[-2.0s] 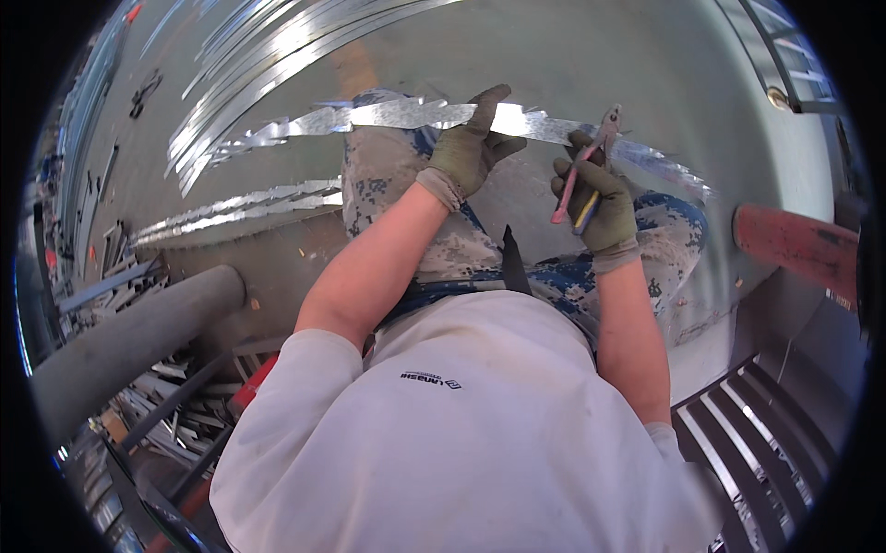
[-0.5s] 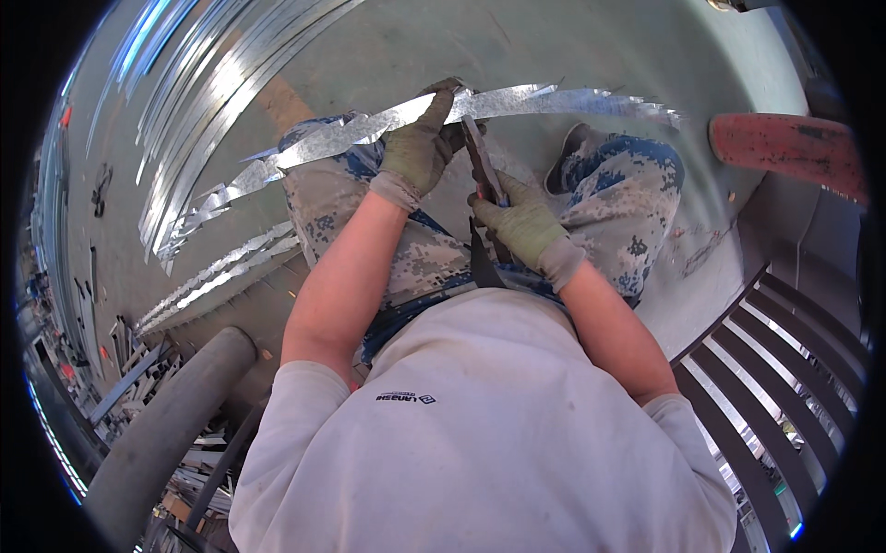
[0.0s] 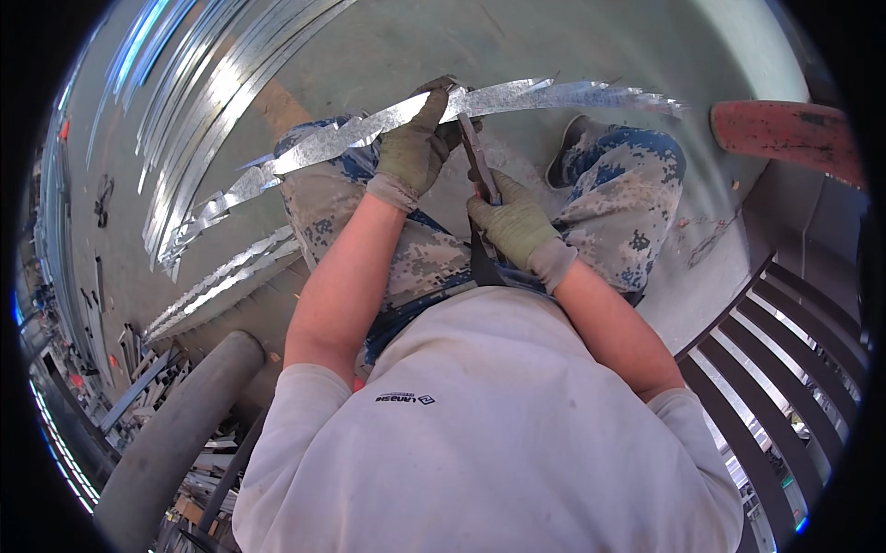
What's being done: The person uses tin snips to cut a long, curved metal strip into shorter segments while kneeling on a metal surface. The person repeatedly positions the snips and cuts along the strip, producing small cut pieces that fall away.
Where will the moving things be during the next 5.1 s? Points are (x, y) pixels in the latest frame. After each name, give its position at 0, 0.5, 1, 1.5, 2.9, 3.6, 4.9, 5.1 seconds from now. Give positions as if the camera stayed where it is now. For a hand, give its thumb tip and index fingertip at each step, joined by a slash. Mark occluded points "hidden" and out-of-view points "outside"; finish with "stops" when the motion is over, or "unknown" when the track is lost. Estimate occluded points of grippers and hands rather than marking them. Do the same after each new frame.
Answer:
long barbed metal strip: (404, 112) (404, 113) (403, 116) (400, 110) (423, 103) stops
red-handled snips: (480, 169) (480, 172) (485, 180) (485, 180) (496, 162) (494, 149) stops
left hand: (433, 92)/(452, 86) (433, 97)/(451, 85) (433, 102)/(448, 87) (432, 98)/(449, 83) (462, 86)/(472, 79) (457, 80)/(478, 74) (459, 85)/(476, 80) (452, 83)/(473, 82)
right hand: (470, 202)/(470, 183) (469, 206)/(460, 187) (473, 204)/(453, 190) (477, 201)/(449, 186) (480, 196)/(477, 165) (488, 191)/(505, 150) (490, 197)/(511, 144) (493, 197)/(512, 147)

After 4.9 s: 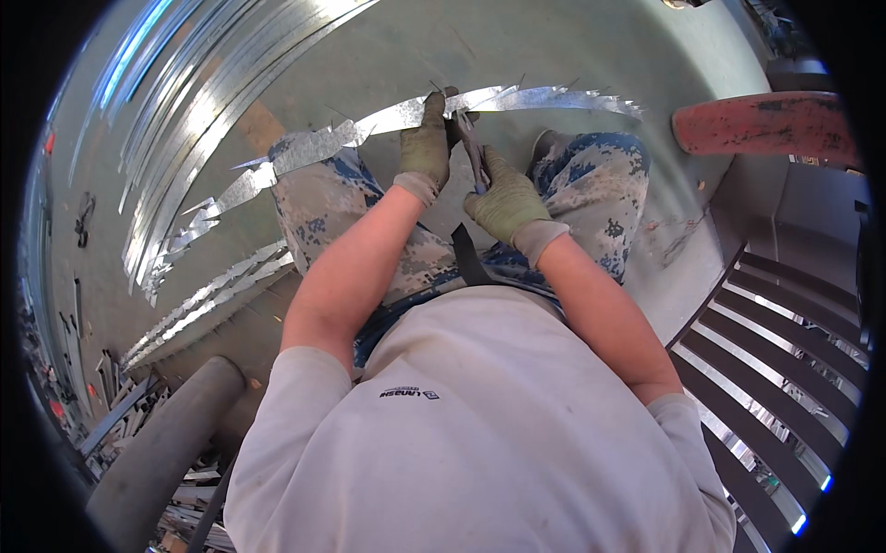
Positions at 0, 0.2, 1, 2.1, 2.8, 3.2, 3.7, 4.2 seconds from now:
long barbed metal strip: (407, 113) (406, 116) (372, 121) (372, 128) (345, 144) (344, 138) (371, 109) (373, 110)
red-handled snips: (472, 153) (469, 155) (514, 183) (509, 109) (510, 124) (521, 128) (495, 143) (470, 152)
left hand: (441, 97)/(455, 94) (434, 96)/(452, 96) (394, 105)/(416, 98) (423, 129)/(431, 100) (440, 92)/(449, 82) (467, 106)/(455, 80) (391, 71)/(414, 67) (402, 78)/(411, 70)
right hand: (472, 199)/(489, 152) (474, 199)/(489, 154) (508, 206)/(501, 173) (505, 121)/(487, 87) (500, 121)/(482, 95) (511, 129)/(494, 102) (486, 156)/(475, 132) (469, 182)/(465, 161)

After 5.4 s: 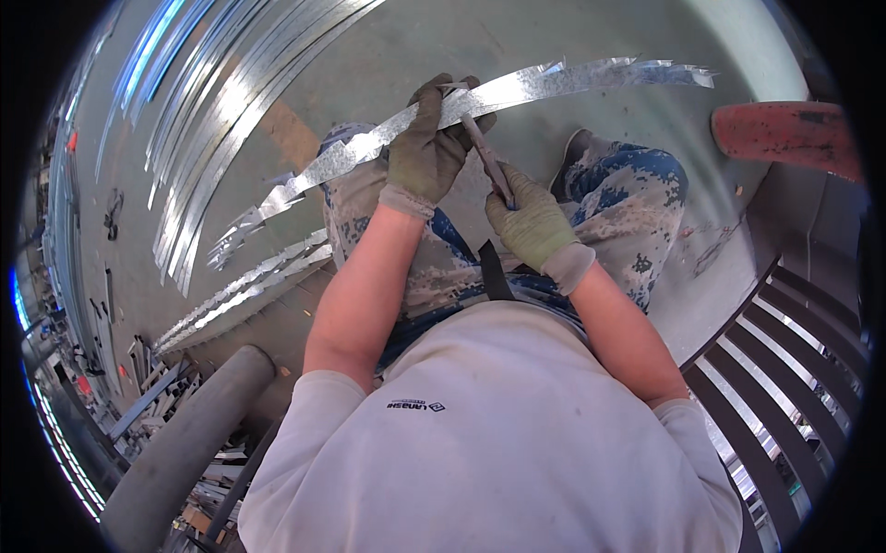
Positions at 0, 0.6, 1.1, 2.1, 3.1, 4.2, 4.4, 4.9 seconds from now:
long barbed metal strip: (408, 120) (411, 120) (415, 116) (420, 116) (419, 120) (425, 119) (427, 118) (432, 117)
red-handled snips: (490, 166) (491, 171) (494, 179) (505, 180) (502, 183) (506, 177) (505, 166) (501, 156)
left hand: (422, 91)/(447, 79) (425, 96)/(443, 80) (424, 101)/(444, 78) (437, 109)/(441, 80) (453, 113)/(446, 84) (459, 109)/(466, 86) (458, 104)/(466, 80) (464, 103)/(469, 83)
right hand: (492, 197)/(493, 170) (483, 208)/(474, 187) (489, 212)/(472, 195) (496, 211)/(491, 199) (485, 208)/(484, 176) (494, 209)/(489, 171) (500, 207)/(499, 166) (503, 202)/(521, 153)

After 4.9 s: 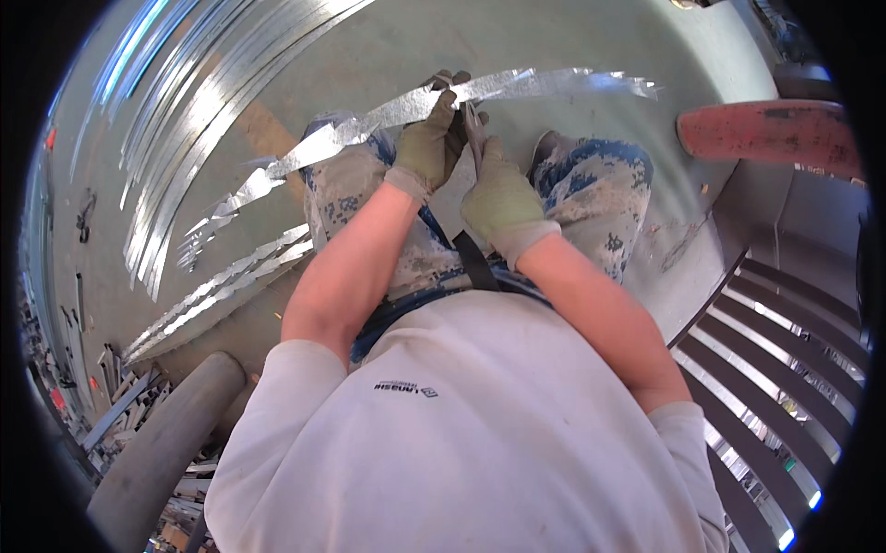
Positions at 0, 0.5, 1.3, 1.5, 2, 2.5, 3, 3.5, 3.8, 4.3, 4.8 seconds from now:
long barbed metal strip: (413, 106) (406, 107) (330, 146) (318, 147) (379, 113) (369, 127) (361, 127) (364, 125) (369, 123) stops
red-handled snips: (476, 144) (469, 142) (574, 115) (565, 116) (565, 102) (556, 121) (508, 200) (464, 180) (465, 166) (463, 158) (464, 156)
left hand: (444, 93)/(448, 77) (434, 93)/(439, 78) (352, 119)/(361, 100) (328, 129)/(344, 106) (402, 137)/(415, 99) (385, 87)/(426, 83) (380, 84)/(417, 78) (382, 84)/(421, 79) (384, 85)/(422, 80) (381, 85)/(424, 78) (395, 84)/(420, 72)
right hand: (478, 186)/(495, 142) (478, 191)/(493, 140) (578, 105)/(565, 66) (569, 96)/(561, 60) (564, 91)/(552, 50) (555, 111)/(540, 81) (498, 210)/(481, 189) (455, 216)/(452, 195) (457, 202)/(458, 195) (458, 196)/(460, 189) (458, 195)/(457, 187)

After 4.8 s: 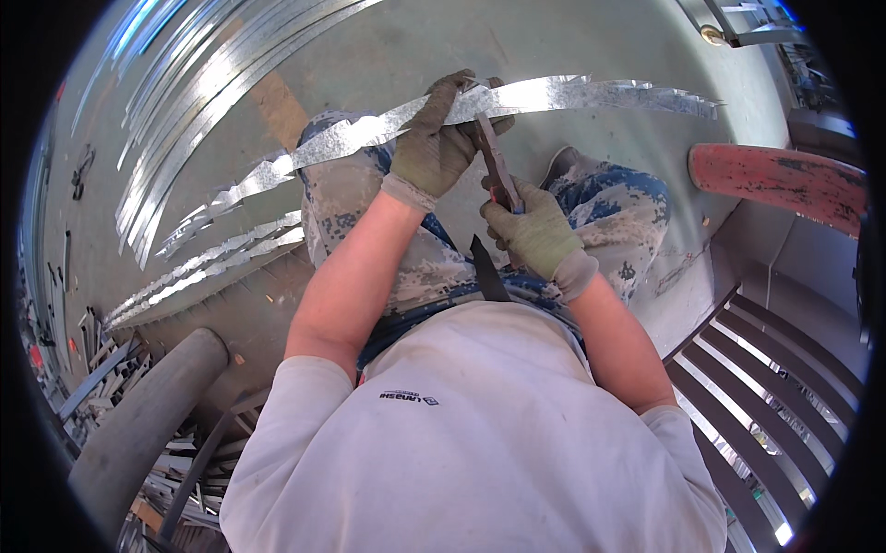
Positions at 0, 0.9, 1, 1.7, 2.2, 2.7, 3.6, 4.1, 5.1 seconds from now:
long barbed metal strip: (413, 113) (415, 112) (415, 112) (416, 110) (418, 111) (418, 110) (438, 107) stops
red-handled snips: (497, 169) (508, 167) (508, 168) (507, 167) (508, 178) (506, 184) (501, 189) (518, 187) (514, 184)
left hand: (443, 83)/(470, 75) (445, 84)/(471, 74) (443, 83)/(471, 74) (443, 81)/(472, 73) (444, 85)/(470, 75) (449, 90)/(468, 78) (452, 91)/(477, 80) (458, 97)/(477, 81) (468, 103)/(472, 83)
right hand: (487, 208)/(485, 198) (507, 206)/(510, 188) (505, 207)/(507, 188) (503, 205)/(503, 192) (496, 213)/(488, 202) (498, 208)/(483, 201) (489, 212)/(477, 201) (502, 209)/(499, 204) (499, 208)/(498, 205)

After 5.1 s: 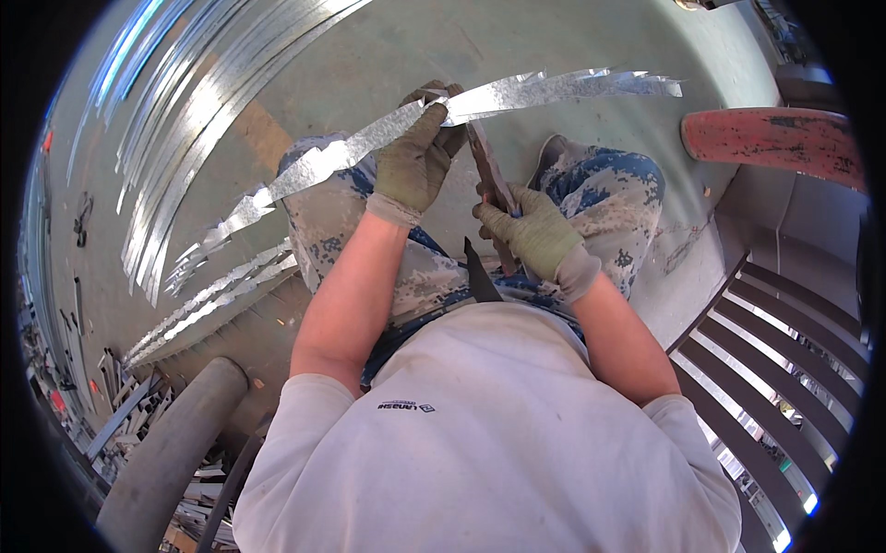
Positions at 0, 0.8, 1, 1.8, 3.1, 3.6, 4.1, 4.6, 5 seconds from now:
long barbed metal strip: (408, 118) (407, 120) (407, 120) (406, 121) (399, 116) (368, 130) (323, 168) (302, 175) (324, 167)
red-handled snips: (493, 184) (492, 187) (493, 187) (481, 161) (480, 148) (555, 184) (571, 134) (528, 129) (510, 152)
left hand: (433, 109)/(436, 89) (435, 111)/(440, 90) (436, 111)/(438, 90) (443, 108)/(442, 94) (439, 105)/(435, 91) (403, 113)/(407, 96) (348, 149)/(351, 127) (282, 180)/(313, 136) (355, 121)/(384, 98)
right hand: (480, 211)/(480, 207) (476, 214)/(473, 191) (476, 222)/(470, 192) (481, 209)/(496, 179) (500, 203)/(517, 148) (545, 204)/(537, 160) (566, 140)/(553, 84) (516, 132)/(493, 79) (497, 142)/(479, 99)

